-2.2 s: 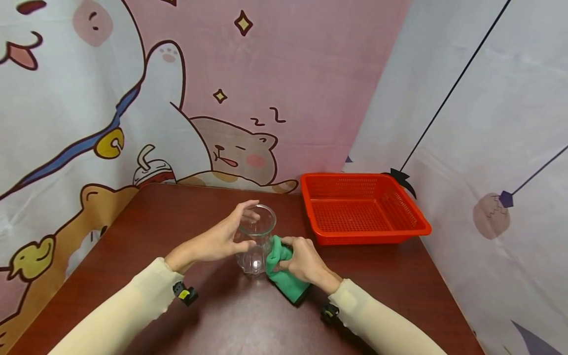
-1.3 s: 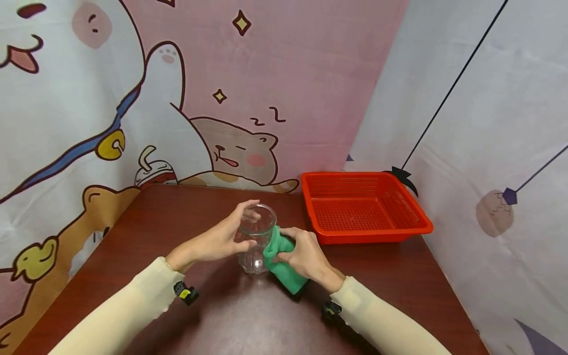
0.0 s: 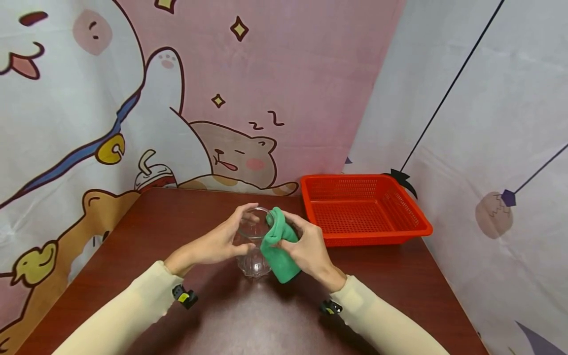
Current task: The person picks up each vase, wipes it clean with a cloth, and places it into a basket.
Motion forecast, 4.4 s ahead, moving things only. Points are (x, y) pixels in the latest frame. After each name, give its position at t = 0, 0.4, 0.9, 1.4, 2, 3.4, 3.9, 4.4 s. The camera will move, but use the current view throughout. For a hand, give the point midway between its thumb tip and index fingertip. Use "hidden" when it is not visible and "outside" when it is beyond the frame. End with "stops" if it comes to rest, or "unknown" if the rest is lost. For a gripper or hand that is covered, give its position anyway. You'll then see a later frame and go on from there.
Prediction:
green cloth: (280, 247) (277, 247) (277, 247) (277, 248) (278, 257) (286, 272) stops
right hand: (280, 226) (279, 227) (277, 233) (276, 235) (273, 245) (281, 266) stops

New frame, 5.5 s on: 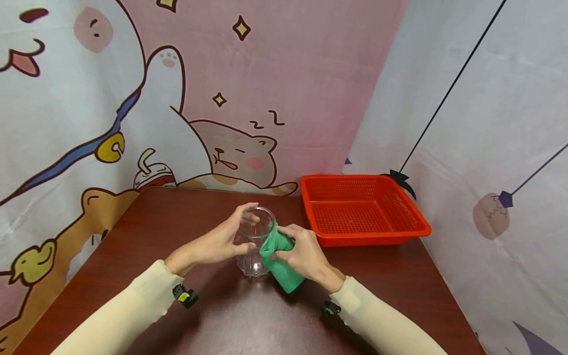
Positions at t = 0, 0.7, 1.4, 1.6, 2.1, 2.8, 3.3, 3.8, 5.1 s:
green cloth: (281, 260) (280, 247) (282, 247) (281, 247) (280, 247) (280, 251) (282, 255) (284, 260) (287, 270)
right hand: (278, 241) (280, 228) (282, 228) (281, 229) (280, 231) (279, 237) (278, 241) (279, 247) (280, 261)

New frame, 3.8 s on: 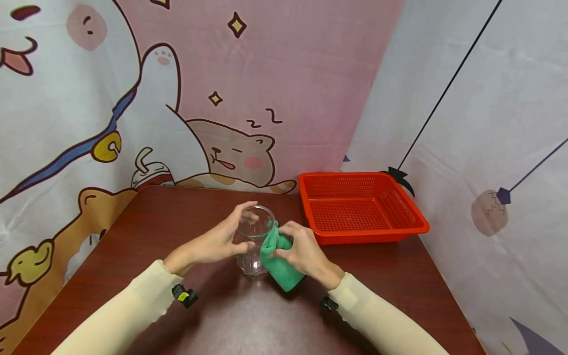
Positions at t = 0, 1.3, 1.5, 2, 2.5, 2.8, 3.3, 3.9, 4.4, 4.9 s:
green cloth: (281, 258) (285, 268) (286, 269) (287, 272) (287, 272) (287, 272) (286, 272) (284, 268) (281, 263) (280, 257)
right hand: (276, 246) (278, 260) (280, 261) (282, 265) (281, 263) (281, 263) (280, 260) (279, 253) (279, 245) (276, 239)

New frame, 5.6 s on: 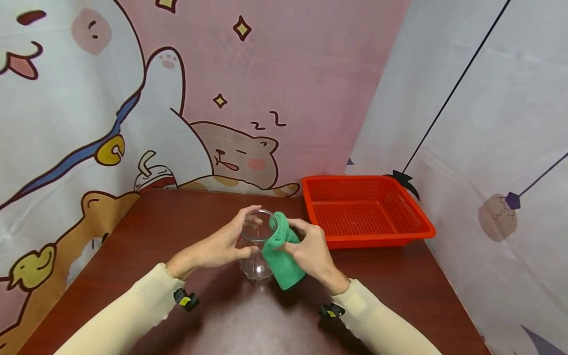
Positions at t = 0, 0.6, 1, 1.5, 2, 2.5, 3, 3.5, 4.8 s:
green cloth: (283, 252) (285, 247) (283, 248) (282, 249) (282, 261) (285, 269) (288, 275) (290, 277) (308, 291)
right hand: (282, 233) (286, 228) (283, 230) (282, 231) (279, 245) (281, 258) (284, 266) (287, 267) (299, 292)

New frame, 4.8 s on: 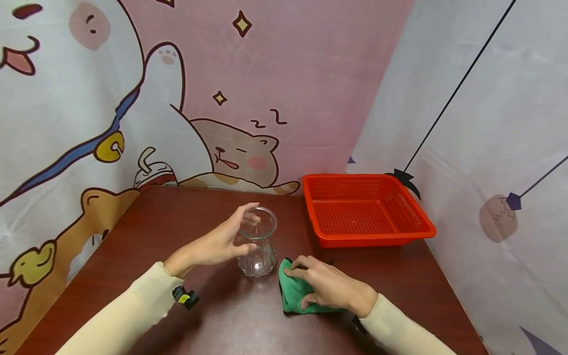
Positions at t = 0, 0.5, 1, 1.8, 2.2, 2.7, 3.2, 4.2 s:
left hand: (264, 226) (263, 226) (263, 226) (263, 225) (263, 225) (263, 225) (260, 226) (268, 241)
right hand: (298, 290) (295, 290) (311, 256) (368, 212) (392, 206) (408, 209) (408, 212) (410, 215)

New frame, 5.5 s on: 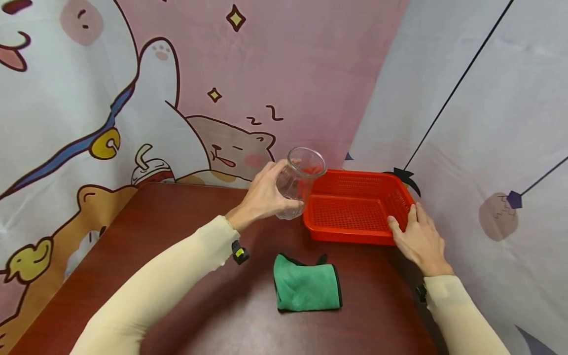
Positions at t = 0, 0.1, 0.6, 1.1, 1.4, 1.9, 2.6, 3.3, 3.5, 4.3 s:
clear glass vase: (297, 183) (303, 178) (335, 167) (349, 180) (348, 188) (347, 199) (345, 208) stops
left hand: (307, 183) (312, 179) (339, 169) (357, 180) (356, 187) (353, 201) (350, 202) (345, 203) (343, 203) (329, 196)

